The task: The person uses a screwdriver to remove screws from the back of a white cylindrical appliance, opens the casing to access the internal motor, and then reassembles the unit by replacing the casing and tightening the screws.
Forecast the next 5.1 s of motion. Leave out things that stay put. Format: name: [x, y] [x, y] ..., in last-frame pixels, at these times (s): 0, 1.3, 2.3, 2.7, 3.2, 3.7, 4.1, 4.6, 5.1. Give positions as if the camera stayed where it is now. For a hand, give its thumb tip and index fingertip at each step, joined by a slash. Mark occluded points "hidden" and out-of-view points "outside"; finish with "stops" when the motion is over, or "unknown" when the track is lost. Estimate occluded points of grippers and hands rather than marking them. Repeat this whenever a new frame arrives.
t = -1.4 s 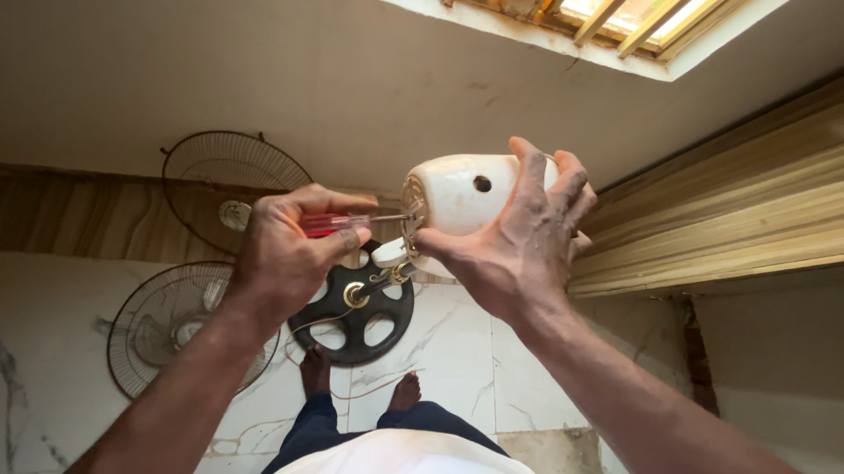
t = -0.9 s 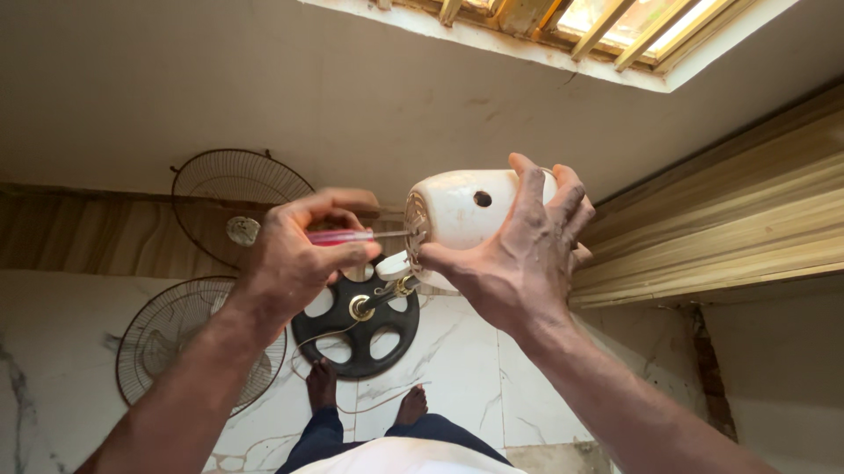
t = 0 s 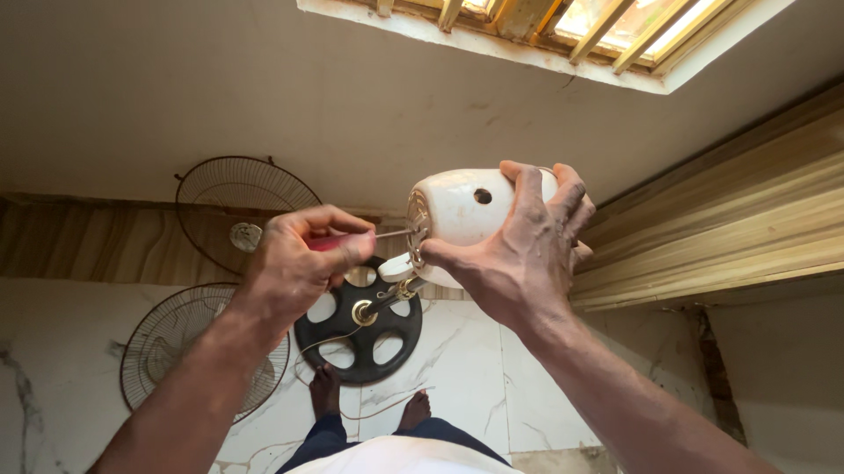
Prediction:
red-handled screwdriver: [360, 238] [356, 235] [350, 237] [360, 237] [364, 254] [360, 205] [333, 200] [347, 185] [355, 183]
left hand: [375, 239]/[374, 241] [369, 253]/[365, 229] [365, 237]/[367, 245] [373, 246]/[373, 231] [380, 255]/[380, 260] [353, 204]/[370, 229] [398, 220]/[355, 211] [397, 219]/[360, 213] [404, 222]/[373, 202]
right hand: [421, 249]/[509, 170] [420, 252]/[507, 172] [421, 255]/[504, 172] [420, 253]/[508, 172] [504, 318]/[476, 165] [492, 286]/[480, 165] [488, 289]/[482, 166] [478, 291]/[485, 169] [474, 292]/[483, 172]

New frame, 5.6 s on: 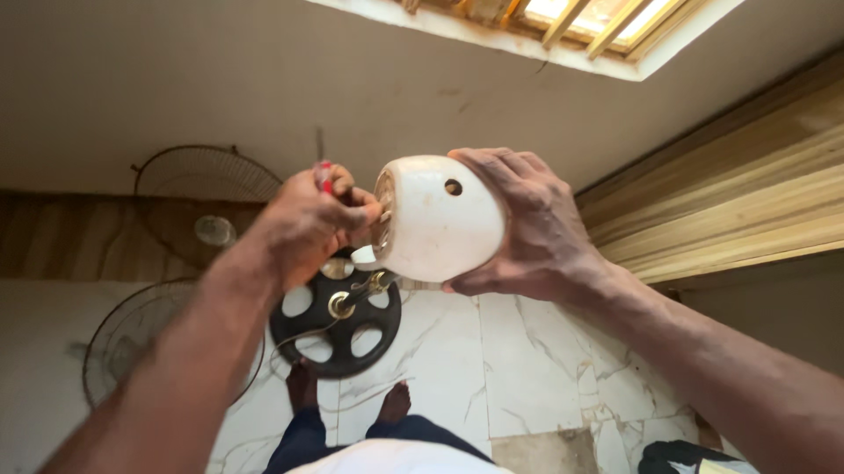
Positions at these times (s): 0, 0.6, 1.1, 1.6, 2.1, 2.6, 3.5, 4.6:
red-handled screwdriver: [323, 171] [307, 162] [308, 170] [326, 199] [349, 218] [344, 218] [329, 211] [333, 215]
left hand: [369, 223]/[342, 191] [370, 207]/[337, 191] [369, 208]/[325, 190] [349, 212]/[338, 213] [337, 220]/[361, 223] [345, 230]/[359, 217] [336, 221]/[361, 210] [330, 224]/[334, 217]
right hand: [447, 280]/[456, 156] [448, 288]/[456, 152] [470, 294]/[451, 166] [459, 287]/[449, 157] [459, 284]/[448, 157] [458, 286]/[446, 160] [459, 287]/[444, 163] [462, 293]/[456, 172]

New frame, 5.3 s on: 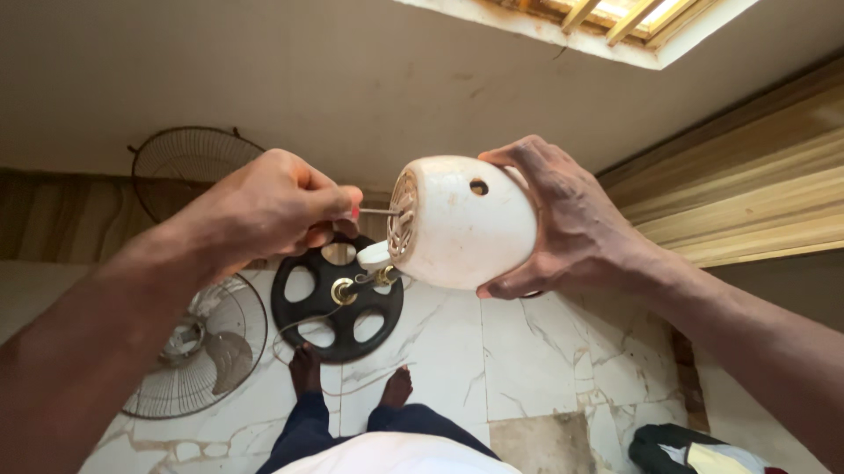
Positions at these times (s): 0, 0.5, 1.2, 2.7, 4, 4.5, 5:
left hand: [353, 205]/[339, 232] [360, 201]/[354, 229] [364, 221]/[366, 208] [358, 203]/[351, 218] [338, 200]/[340, 203] [347, 205]/[348, 203] [339, 196]/[335, 223]
right hand: [486, 286]/[487, 166] [487, 285]/[489, 165] [491, 288]/[490, 166] [481, 293]/[485, 160] [490, 291]/[494, 149] [491, 285]/[505, 162] [493, 281]/[508, 166]

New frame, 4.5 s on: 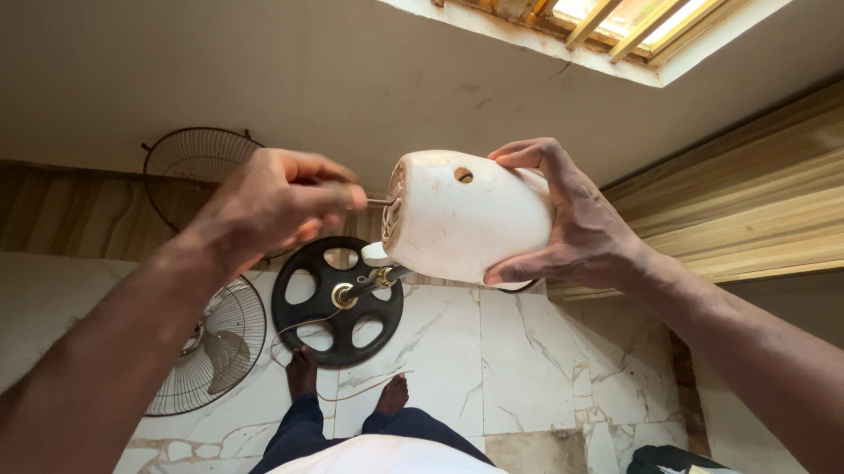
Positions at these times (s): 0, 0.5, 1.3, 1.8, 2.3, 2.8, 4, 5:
red-handled screwdriver: [361, 200] [347, 205] [349, 194] [347, 196] [352, 206] [345, 207] [347, 205] [351, 203]
left hand: [351, 203]/[352, 201] [343, 195]/[339, 221] [364, 209]/[368, 191] [355, 214]/[370, 192] [361, 193]/[351, 219] [353, 192]/[344, 221] [357, 183]/[353, 200] [357, 206]/[360, 206]

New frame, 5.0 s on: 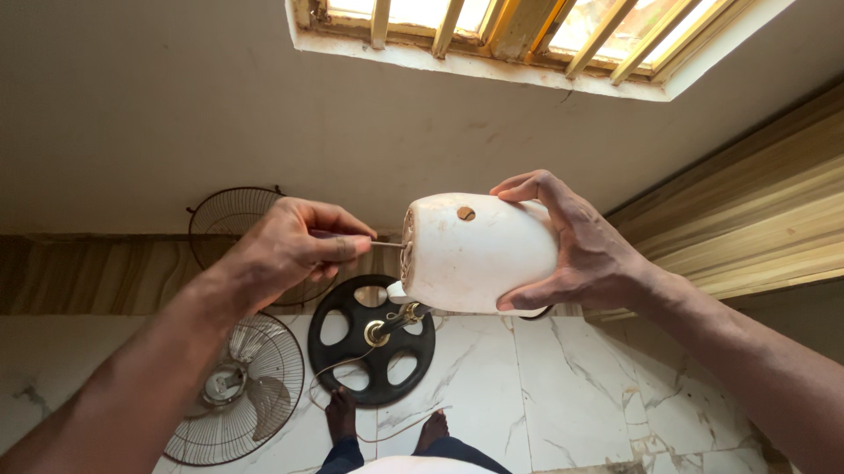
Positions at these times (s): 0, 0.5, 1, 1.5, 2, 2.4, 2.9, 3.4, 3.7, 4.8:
red-handled screwdriver: [363, 242] [361, 245] [356, 247] [362, 239] [353, 238] [362, 245] [368, 248] [369, 250] [358, 248] [361, 225]
white fan motor casing: [479, 253] [478, 252] [480, 254] [480, 251] [476, 254] [476, 255] [479, 254] [480, 256] [480, 255] [468, 234]
left hand: [367, 245]/[371, 245] [366, 233]/[367, 255] [351, 216]/[356, 250] [362, 245]/[365, 226] [373, 244]/[374, 232] [367, 236]/[359, 257] [373, 240]/[366, 268] [375, 241]/[364, 268] [383, 261]/[382, 239] [391, 219]/[367, 231]
right hand: [501, 303]/[506, 204] [499, 303]/[505, 205] [502, 305]/[506, 207] [501, 302]/[505, 203] [499, 306]/[503, 205] [497, 305]/[504, 206] [501, 304]/[504, 204] [504, 305]/[498, 199] [502, 308]/[489, 199] [467, 280]/[521, 194]

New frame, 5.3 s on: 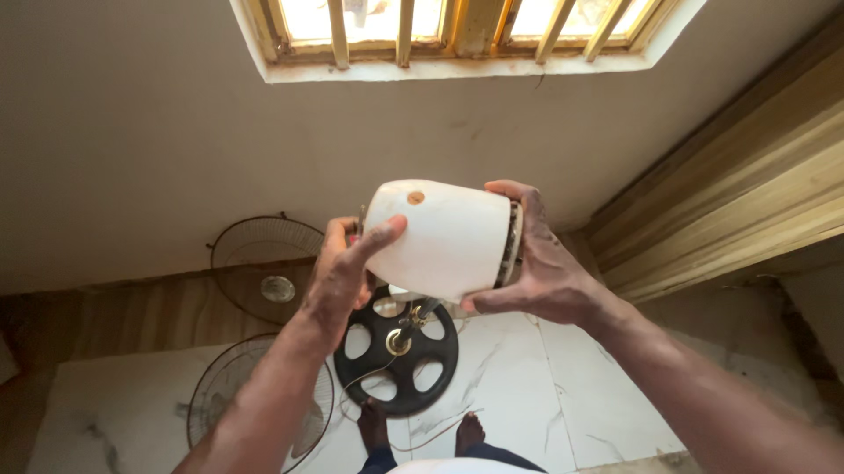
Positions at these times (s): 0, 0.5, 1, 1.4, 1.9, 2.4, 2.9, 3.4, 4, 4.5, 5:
red-handled screwdriver: [360, 224] [356, 226] [338, 248] [340, 217] [345, 228] [347, 229] [344, 231] [344, 236] [347, 238] [351, 237] [335, 233]
white fan motor casing: [439, 240] [435, 237] [450, 234] [458, 233] [455, 237] [457, 238] [458, 243] [460, 244] stops
left hand: [393, 226]/[375, 232] [398, 225]/[395, 219] [336, 199]/[365, 219] [337, 218]/[352, 216] [334, 232]/[351, 224] [344, 234]/[354, 225] [342, 228]/[340, 226] [346, 231]/[346, 245] [345, 225]/[344, 245] [344, 207]/[344, 246] [337, 238]/[343, 232]
right hand: [466, 311]/[492, 189] [457, 320]/[498, 161] [482, 296]/[493, 189] [484, 292]/[499, 188] [481, 299]/[494, 191] [488, 302]/[493, 192] [492, 307]/[495, 195] [493, 305]/[496, 195] [493, 308]/[495, 198] stops

